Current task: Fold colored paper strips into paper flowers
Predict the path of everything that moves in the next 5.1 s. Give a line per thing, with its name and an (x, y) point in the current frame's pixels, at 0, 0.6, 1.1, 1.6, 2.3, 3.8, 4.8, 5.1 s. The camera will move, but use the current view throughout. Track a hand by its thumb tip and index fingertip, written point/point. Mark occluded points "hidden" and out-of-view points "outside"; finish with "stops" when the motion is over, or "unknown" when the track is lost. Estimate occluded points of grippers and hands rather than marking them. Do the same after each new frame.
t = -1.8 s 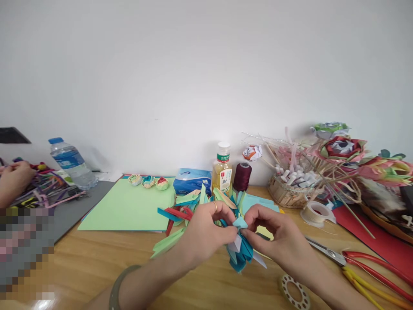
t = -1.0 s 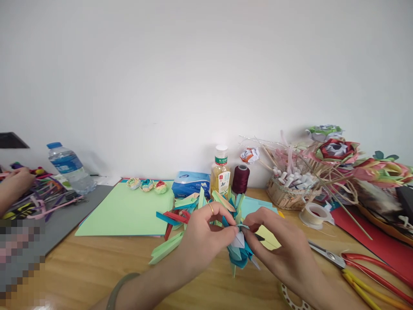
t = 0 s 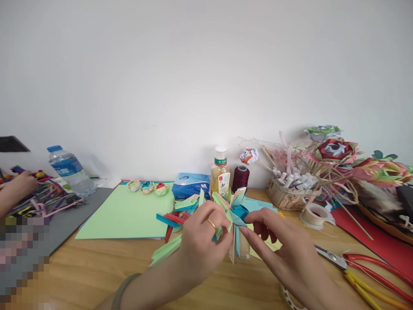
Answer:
blue and green paper flower: (235, 219) (236, 216) (238, 215) (235, 214) (242, 240) (240, 226) (240, 234) (240, 236)
left hand: (220, 222)/(229, 231) (223, 227)/(231, 241) (225, 227)/(231, 243) (219, 221)/(217, 229) (226, 233)/(221, 234) (237, 223)/(236, 220) (244, 228)/(235, 229) (242, 228)/(233, 226)
right hand: (245, 227)/(248, 230) (247, 221)/(252, 235) (252, 218)/(256, 232) (261, 217)/(268, 235) (252, 219)/(246, 215) (247, 224)/(245, 220) (243, 226)/(245, 229) (241, 225)/(243, 228)

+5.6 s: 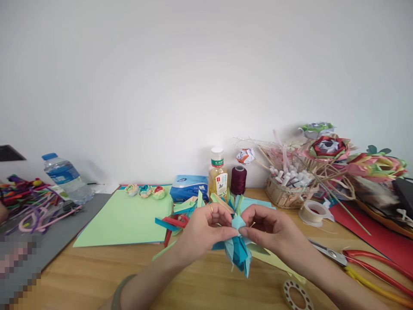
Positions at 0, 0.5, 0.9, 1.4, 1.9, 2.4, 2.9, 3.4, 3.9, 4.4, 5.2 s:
blue and green paper flower: (237, 242) (237, 243) (236, 243) (235, 235) (233, 219) (235, 216) (236, 218) (236, 227) (239, 227) (238, 222) (241, 224)
left hand: (244, 233)/(231, 223) (244, 232)/(231, 225) (235, 228)/(228, 227) (228, 221)/(234, 211) (226, 218)/(232, 222) (228, 217)/(227, 220) (228, 214)/(223, 218) (231, 211)/(226, 213) (233, 223)/(241, 213) (230, 224)/(246, 209) (231, 226)/(245, 215)
right hand: (237, 229)/(243, 231) (237, 229)/(243, 229) (241, 227)/(244, 234) (250, 227)/(243, 233) (240, 218)/(242, 223) (240, 215)/(252, 227) (243, 217)/(255, 230) (250, 211)/(245, 205) (244, 221)/(236, 214) (247, 221)/(241, 218) (254, 226)/(248, 239)

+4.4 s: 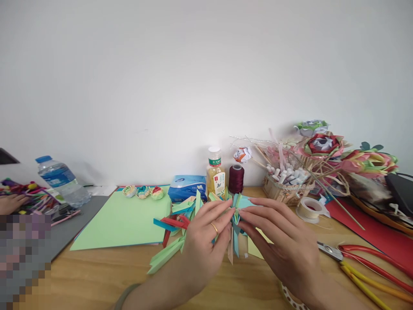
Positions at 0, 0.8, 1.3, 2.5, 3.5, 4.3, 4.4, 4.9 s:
blue and green paper flower: (236, 220) (238, 223) (237, 225) (236, 225) (236, 238) (235, 240) stops
left hand: (228, 223)/(243, 208) (228, 225)/(242, 214) (233, 229)/(238, 232) (233, 233)/(240, 238) (238, 241)/(236, 245) (238, 247)/(229, 246) (238, 247)/(229, 245) (234, 235)/(224, 232)
right hand: (244, 219)/(239, 217) (251, 225)/(245, 237) (252, 231)/(248, 243) (255, 244)/(246, 248) (248, 248)/(244, 255) (243, 252)/(243, 255) (242, 250)/(243, 253) (233, 230)/(235, 233)

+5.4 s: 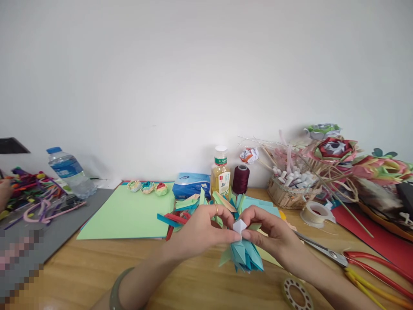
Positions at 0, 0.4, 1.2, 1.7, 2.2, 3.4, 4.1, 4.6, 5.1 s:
blue and green paper flower: (243, 243) (242, 243) (241, 241) (244, 248) (242, 246) (240, 237) (238, 219) (241, 216) (241, 216)
left hand: (243, 238)/(233, 230) (244, 239)/(236, 230) (246, 240)/(233, 231) (244, 242)/(235, 232) (247, 235)/(236, 228) (230, 225)/(235, 215) (227, 219)/(236, 224) (229, 220)/(236, 228) (231, 221)/(234, 228)
right hand: (238, 228)/(243, 231) (237, 228)/(242, 229) (238, 229)/(242, 234) (237, 232)/(242, 234) (237, 230)/(245, 232) (252, 232)/(240, 234) (243, 217)/(248, 222) (249, 212)/(258, 226) (253, 212)/(261, 227)

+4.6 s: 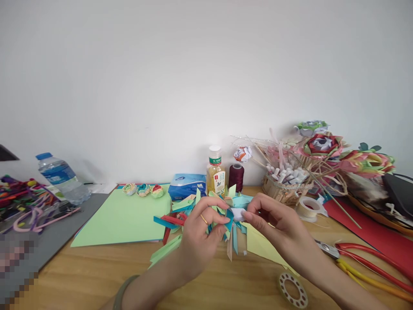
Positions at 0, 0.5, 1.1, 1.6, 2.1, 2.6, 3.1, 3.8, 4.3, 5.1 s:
blue and green paper flower: (234, 214) (234, 214) (235, 213) (229, 212) (237, 226) (236, 225) (238, 222) (239, 240) (239, 242) (237, 236)
left hand: (222, 218)/(229, 226) (225, 220)/(227, 226) (225, 217)/(222, 221) (217, 201)/(211, 203) (228, 215)/(224, 213) (231, 221)/(234, 213) (227, 220)/(242, 216) (235, 229)/(228, 225) (238, 234)/(231, 227) (236, 228)/(231, 228)
right hand: (242, 209)/(251, 223) (245, 210)/(253, 224) (245, 210)/(254, 224) (264, 193)/(264, 203) (238, 213)/(235, 211) (242, 218)/(238, 215) (245, 217)/(243, 218) (237, 226)/(244, 232) (239, 229)/(245, 234) (237, 230)/(240, 231)

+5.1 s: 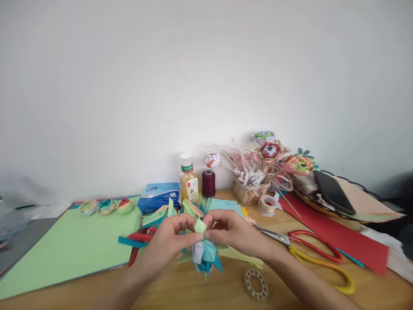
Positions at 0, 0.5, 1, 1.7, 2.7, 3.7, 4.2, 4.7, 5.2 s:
blue and green paper flower: (203, 241) (202, 238) (197, 240) (198, 232) (191, 218) (194, 224) (200, 227) (202, 232) (198, 228)
left hand: (203, 234)/(199, 234) (204, 231)/(197, 230) (196, 233)/(193, 231) (191, 229)/(195, 230) (188, 225)/(189, 234) (182, 220)/(175, 228) (191, 218)/(182, 222) (203, 231)/(203, 221) (198, 231)/(202, 222)
right hand: (203, 235)/(206, 235) (204, 233)/(206, 231) (205, 231)/(204, 236) (206, 229)/(197, 228) (200, 224)/(208, 228) (206, 217)/(215, 228) (207, 212)/(203, 210) (207, 221)/(199, 225) (207, 227)/(194, 222)

